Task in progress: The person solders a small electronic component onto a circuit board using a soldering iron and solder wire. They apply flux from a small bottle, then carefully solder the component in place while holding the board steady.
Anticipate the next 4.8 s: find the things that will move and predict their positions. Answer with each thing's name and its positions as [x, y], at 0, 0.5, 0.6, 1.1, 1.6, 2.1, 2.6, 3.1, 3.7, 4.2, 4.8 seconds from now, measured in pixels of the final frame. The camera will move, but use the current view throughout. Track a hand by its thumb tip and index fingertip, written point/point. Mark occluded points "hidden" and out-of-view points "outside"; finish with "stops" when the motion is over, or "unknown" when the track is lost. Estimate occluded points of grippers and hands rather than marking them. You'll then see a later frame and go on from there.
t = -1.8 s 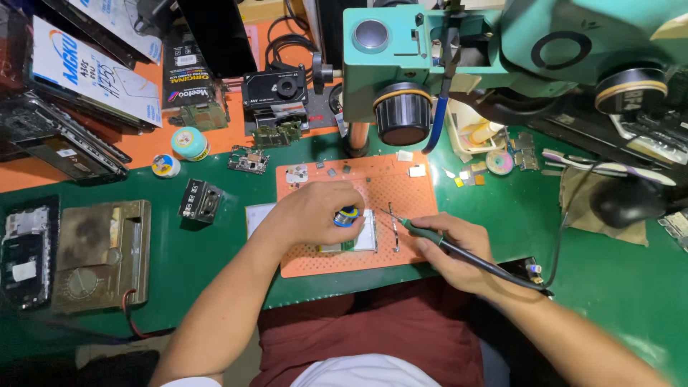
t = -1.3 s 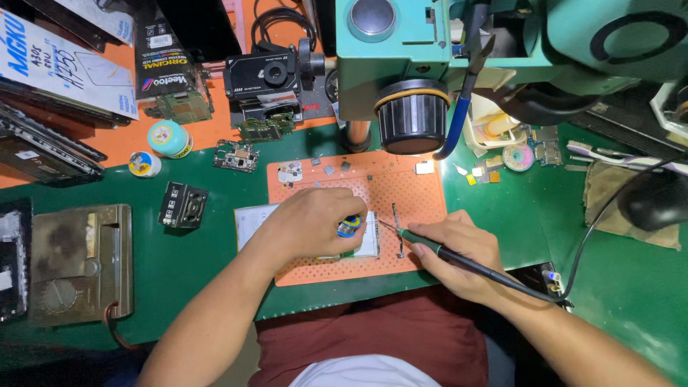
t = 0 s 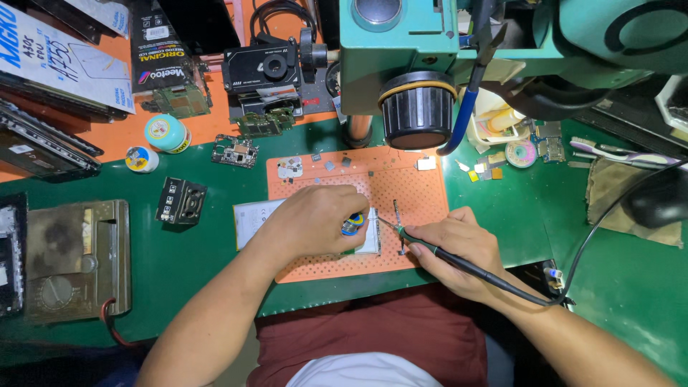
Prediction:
blue and yellow solder wire spool: [353, 223] [354, 224] [355, 224] [357, 224] [351, 221] [349, 222] [348, 220] [342, 200] [341, 203] [344, 211] [353, 218]
green and black soldering iron: [439, 250] [438, 251] [438, 251] [437, 253] [429, 265] stops
left hand: [367, 227]/[359, 220] [368, 227]/[360, 219] [368, 227]/[361, 219] [371, 227]/[363, 220] [366, 226]/[360, 217] [362, 230]/[357, 216] [366, 223]/[362, 212] [364, 198]/[368, 191] [359, 201]/[356, 205] [363, 211]/[360, 212] [367, 223]/[368, 219]
right hand: [411, 245]/[406, 232] [410, 245]/[405, 231] [410, 245]/[405, 231] [411, 249]/[405, 233] [403, 257]/[401, 245] [404, 254]/[397, 250] stops

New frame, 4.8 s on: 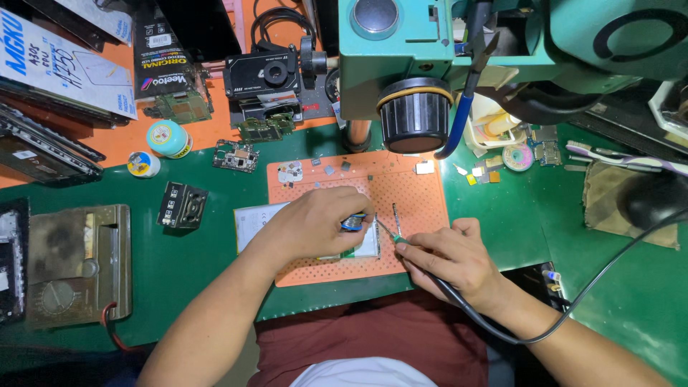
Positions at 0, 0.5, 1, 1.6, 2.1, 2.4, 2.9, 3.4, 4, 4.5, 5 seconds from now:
left hand: [367, 226]/[367, 222] [366, 226]/[367, 222] [367, 226]/[368, 222] [367, 224]/[370, 220] [365, 223]/[368, 219] [365, 224]/[370, 215] [361, 226]/[370, 207] [366, 229]/[371, 213] [367, 229]/[371, 212] [364, 228]/[373, 210] [362, 227]/[371, 206]

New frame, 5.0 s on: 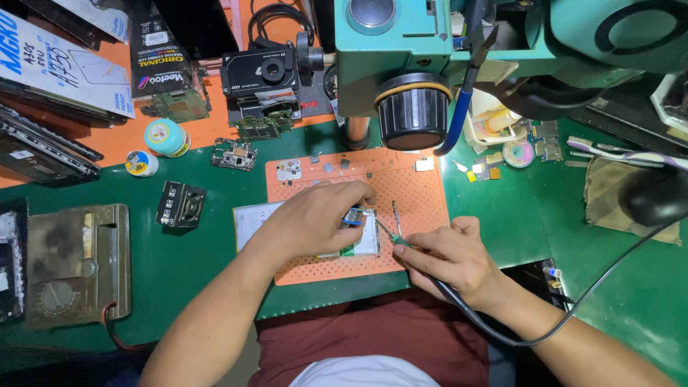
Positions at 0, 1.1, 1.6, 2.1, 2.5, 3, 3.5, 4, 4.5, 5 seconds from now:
blue and yellow solder wire spool: [354, 217] [352, 216] [353, 217] [358, 228] [362, 232] [363, 231] [366, 233] [356, 222] [334, 191] [330, 185]
left hand: [361, 225]/[370, 204] [357, 224]/[370, 203] [358, 223]/[370, 200] [367, 242]/[375, 219] [369, 245]/[377, 222] [368, 244]/[376, 222] [372, 245]/[379, 222] [363, 234]/[372, 211] [346, 208]/[345, 178] [356, 262]/[354, 221]
right hand: [405, 259]/[396, 255] [406, 258]/[396, 253] [404, 257]/[397, 252] [419, 271]/[412, 260] [411, 275]/[404, 267] [411, 275]/[402, 269] [412, 275]/[404, 271] [414, 274]/[404, 272] [411, 274]/[403, 270] [406, 257]/[398, 249]

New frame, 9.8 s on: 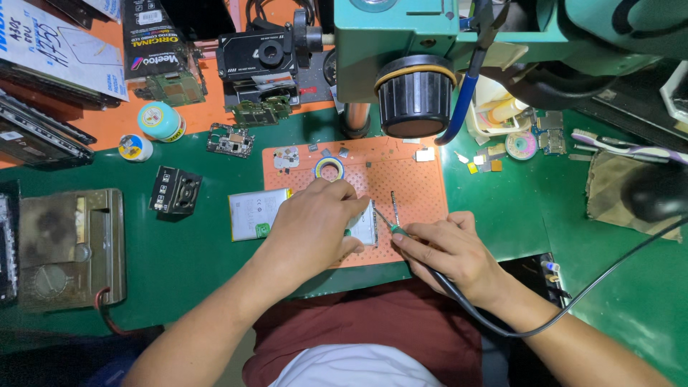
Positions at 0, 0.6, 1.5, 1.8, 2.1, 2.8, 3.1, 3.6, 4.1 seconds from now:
green and black soldering iron: [425, 261] [425, 263] [426, 263] [425, 263] [425, 264] [431, 264] [438, 276] [447, 278] [441, 277]
small yellow flux bottle with white nozzle: [507, 110] [507, 110] [507, 110] [507, 110] [507, 110] [507, 110] [507, 110] [513, 135] [521, 168]
left hand: [358, 250]/[361, 210] [358, 249]/[362, 205] [358, 249]/[362, 207] [357, 249]/[361, 208] [357, 248]/[362, 207] [358, 251]/[362, 201] [469, 227]/[460, 208] [518, 90]/[521, 105] [502, 198]/[497, 196]
right hand: [404, 250]/[395, 244] [405, 253]/[396, 247] [406, 254]/[396, 247] [407, 253]/[396, 247] [406, 253]/[395, 247] [409, 253]/[400, 245] [412, 255]/[424, 260] [419, 263]/[409, 252] [411, 263]/[404, 253]

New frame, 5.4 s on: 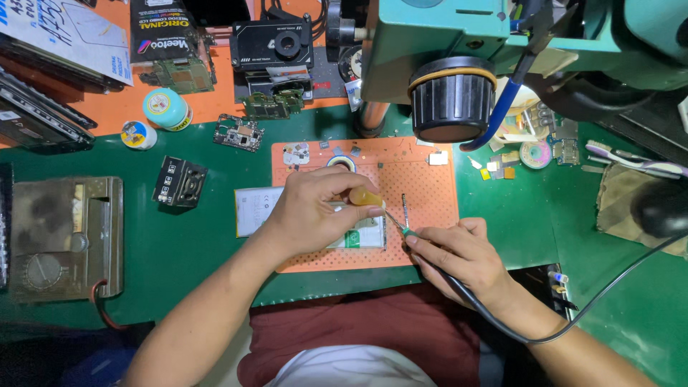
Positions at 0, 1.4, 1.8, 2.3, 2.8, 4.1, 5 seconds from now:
green and black soldering iron: [437, 263] [438, 266] [439, 266] [439, 266] [440, 266] [456, 281] [444, 271]
small yellow flux bottle with white nozzle: [367, 199] [372, 197] [374, 197] [374, 198] [375, 198] [501, 208] [527, 203]
left hand: [380, 209]/[377, 192] [382, 205]/[379, 197] [385, 202]/[381, 199] [384, 203]/[380, 199] [385, 202]/[381, 201] [469, 203]/[495, 197] [351, 227]/[366, 223]
right hand: [417, 255]/[406, 245] [415, 251]/[407, 245] [416, 252]/[408, 245] [417, 253]/[408, 244] [416, 252]/[407, 245] [423, 260]/[419, 254] [420, 262]/[414, 250]

